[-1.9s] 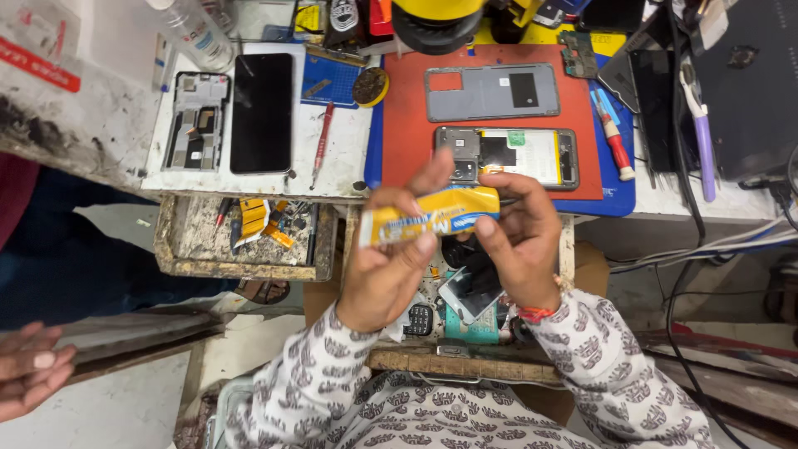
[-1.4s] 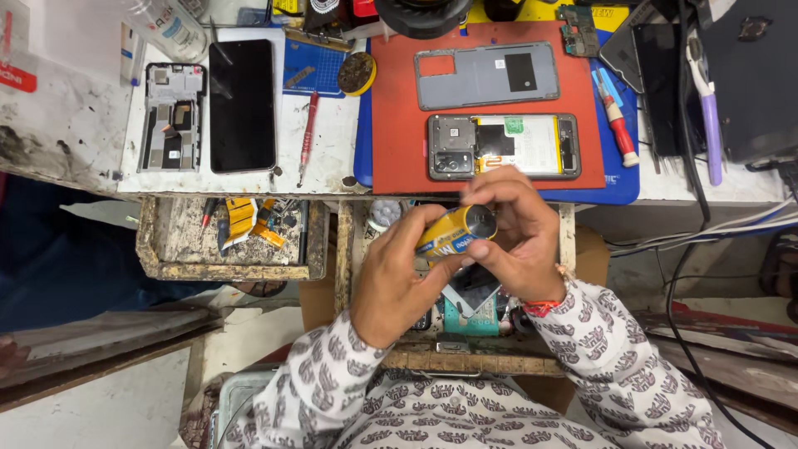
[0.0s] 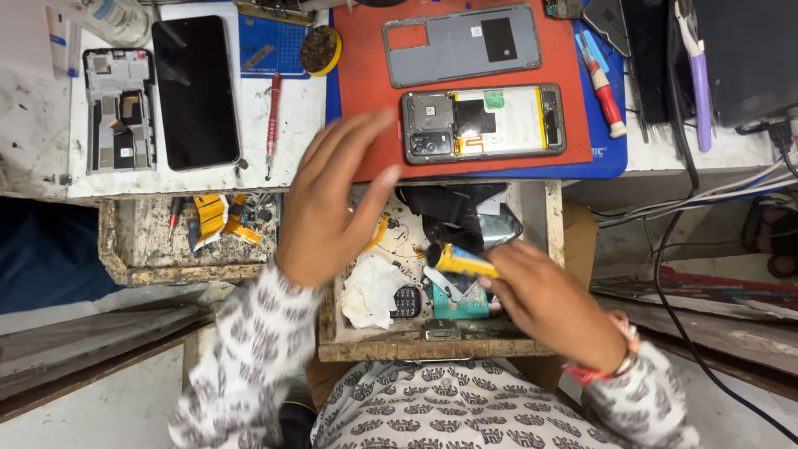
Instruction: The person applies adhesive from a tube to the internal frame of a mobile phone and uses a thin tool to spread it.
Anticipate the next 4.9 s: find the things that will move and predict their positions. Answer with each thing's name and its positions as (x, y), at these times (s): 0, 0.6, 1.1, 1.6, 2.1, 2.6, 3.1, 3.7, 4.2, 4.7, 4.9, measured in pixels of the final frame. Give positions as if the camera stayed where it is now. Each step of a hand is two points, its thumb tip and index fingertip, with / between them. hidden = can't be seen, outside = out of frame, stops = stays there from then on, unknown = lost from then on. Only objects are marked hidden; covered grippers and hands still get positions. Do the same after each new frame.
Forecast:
yellow and blue adhesive tube: (464, 262) (438, 292) (457, 308) stops
opened phone body with exposed internals: (483, 123) (483, 123) (499, 123) (487, 127) (484, 123) (487, 130) (481, 131) (467, 130) (491, 150) (530, 237) (547, 241)
phone screen with black and red printed film: hidden hidden hidden hidden hidden hidden hidden (468, 112) (489, 138) (530, 222) (541, 217)
left hand: (398, 178)/(383, 113) (439, 173)/(429, 68) (443, 174)/(446, 92) (456, 129)/(437, 37) (434, 160)/(421, 63) (436, 157)/(420, 76) (429, 151)/(421, 53) (404, 127)/(415, 74) (445, 192)/(459, 165) (443, 206)/(515, 122) (449, 263)/(550, 109)
right hand: (480, 285)/(489, 271) (484, 313)/(462, 280) (480, 324)/(477, 295) (513, 167)/(518, 88) (513, 170)/(499, 70) (513, 170)/(501, 76) (511, 128)/(522, 81) (520, 124)/(518, 114) (521, 159)/(514, 134) (527, 196)/(535, 172) (546, 226)/(530, 163)

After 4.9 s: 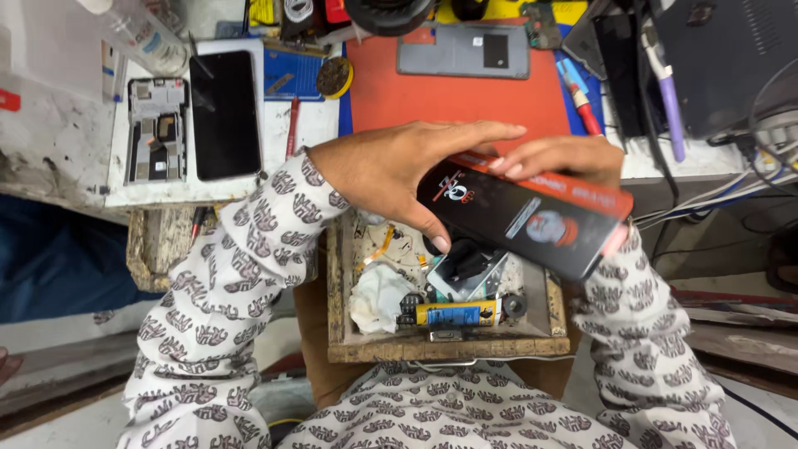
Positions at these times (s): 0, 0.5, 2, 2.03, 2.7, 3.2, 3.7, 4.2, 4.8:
opened phone body with exposed internals: (521, 218) (484, 139) (473, 155) stops
phone screen with black and red printed film: (524, 215) (485, 131) (491, 122) (492, 119) (404, 104) (399, 108) (406, 110) stops
left hand: (447, 257)/(524, 124) (452, 175)/(439, 98) (474, 171)/(464, 78) (475, 168)/(465, 77) (444, 164)/(410, 87) (436, 178)/(404, 91) (445, 183)/(408, 96) stops
right hand: (529, 222)/(512, 172) (558, 111)/(550, 78) (558, 85)/(565, 54) (558, 82)/(566, 51) (542, 206)/(546, 198) (427, 196)/(418, 180) (493, 187)/(491, 168) (467, 200)/(455, 181) (433, 121)/(455, 110)

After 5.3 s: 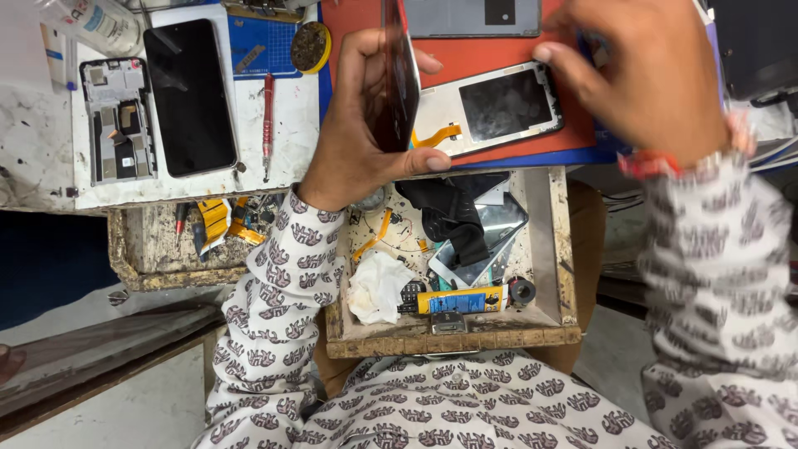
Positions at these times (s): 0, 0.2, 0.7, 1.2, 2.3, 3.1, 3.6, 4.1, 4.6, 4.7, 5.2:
yellow and blue adhesive tube: (460, 299) (460, 299) (460, 299) (460, 299) (566, 308) (668, 250) (549, 59) (490, 87) (485, 89) (485, 90) (490, 87)
phone screen with black and red printed film: (399, 77) (396, 77) (379, 90) hidden (389, 78) (381, 75) (363, 77) (367, 84) (368, 90) stops
left hand: (450, 165)/(402, 57) (444, 167)/(396, 53) (422, 155)/(368, 41) (431, 156)/(416, 123) (439, 157)/(390, 58) (437, 162)/(393, 63) (412, 153)/(372, 53) (410, 151)/(379, 52) (410, 153)/(379, 55) (408, 152)/(380, 55) (413, 146)/(377, 52)
right hand: (550, 52)/(570, 42) (594, 151)/(564, 139) (554, 413)/(544, 397) (484, 296)/(484, 292) (573, 325)/(594, 297) (726, 212)/(690, 215) (569, 42)/(545, 36) (484, 73)/(472, 70) (480, 76)/(471, 71) (480, 77)/(473, 72) (491, 71)/(487, 67)

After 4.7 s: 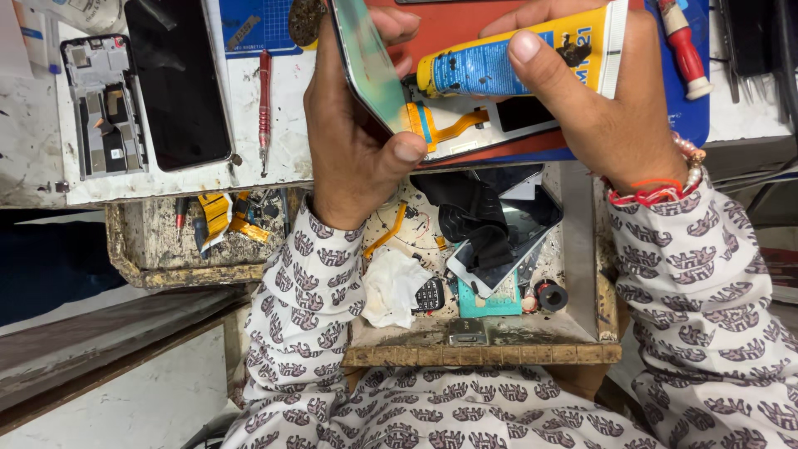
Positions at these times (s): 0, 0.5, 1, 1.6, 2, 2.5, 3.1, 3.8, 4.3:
yellow and blue adhesive tube: (519, 61) (526, 57) (528, 60) (522, 72) (508, 75) (501, 76) (497, 77) (493, 79) (487, 83)
phone screen with black and red printed film: (368, 65) (375, 61) (377, 64) (382, 68) (379, 73) stops
left hand: (417, 147)/(388, 14) (424, 139)/(383, 10) (425, 144)/(387, 13) (428, 144)/outside (428, 146)/(372, 4) (425, 150)/(367, 8) (425, 150)/(366, 5) (426, 148)/(356, 7) (423, 146)/(356, 10)
right hand: (514, 43)/(505, 36) (529, 36)/(524, 29) (535, 42)/(518, 39) (540, 52)/(514, 47) (536, 58)/(517, 45) (528, 67)/(514, 46) (529, 67)/(519, 53) (526, 72)/(511, 53) (524, 77)/(508, 59)

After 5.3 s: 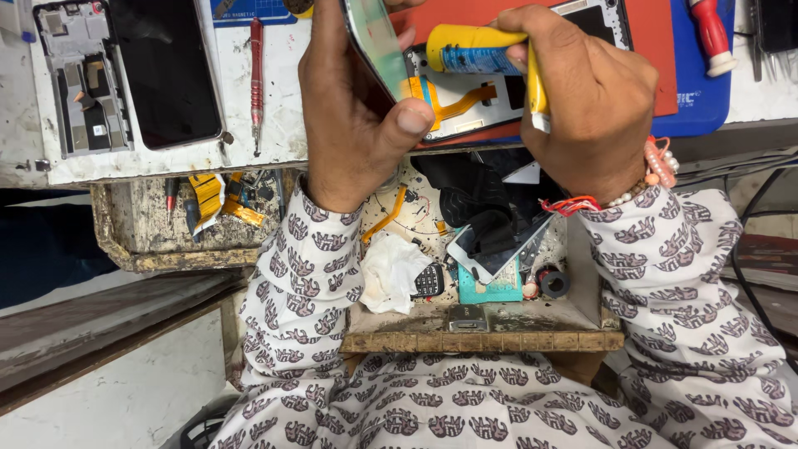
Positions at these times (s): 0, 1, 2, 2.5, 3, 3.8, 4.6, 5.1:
yellow and blue adhesive tube: (494, 52) outside (635, 255) (637, 268) (622, 264) (588, 263) stops
phone screen with black and red printed film: (375, 45) (578, 26) (519, 69) stops
left hand: (423, 123)/outside (559, 90)/outside (584, 264)/(606, 228) (563, 248)/(578, 218) (570, 283)/(589, 250) (584, 309)/(596, 284) (585, 308)/(599, 284) (588, 302)/(599, 276)
right hand: (540, 57)/(520, 27) outside (678, 253)/(637, 229) (681, 273)/(641, 251) (645, 253)/(605, 237) (574, 262)/(547, 241) (562, 258)/(541, 236) (552, 253)/(531, 233)

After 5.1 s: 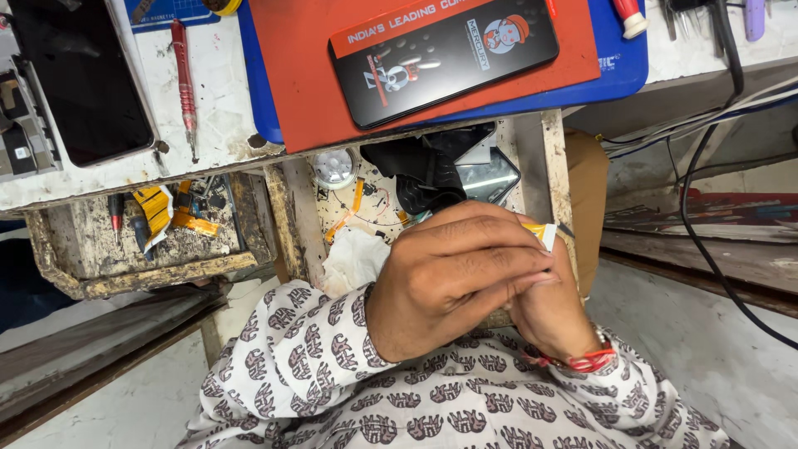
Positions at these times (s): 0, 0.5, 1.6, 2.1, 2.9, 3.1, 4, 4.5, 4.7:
yellow and blue adhesive tube: (537, 239) (557, 239) (539, 255) (538, 254) (527, 245) (525, 246) (442, 221) (380, 208) (363, 203)
left hand: (535, 283)/(541, 256) (532, 278)/(534, 255) (520, 267)/(521, 253) (521, 268)/(521, 253) (530, 267)/(540, 225) (532, 266)/(540, 225) (489, 217)/(466, 205) (434, 183)/(410, 195) (415, 176)/(392, 189)
right hand: (513, 237)/(490, 220) (598, 212)/(538, 221) (534, 246)/(518, 222) (537, 242)/(518, 221) (529, 248)/(520, 210) (528, 248)/(520, 214) (708, 98)/(734, 80) (702, 74)/(716, 68) (689, 122)/(694, 116)

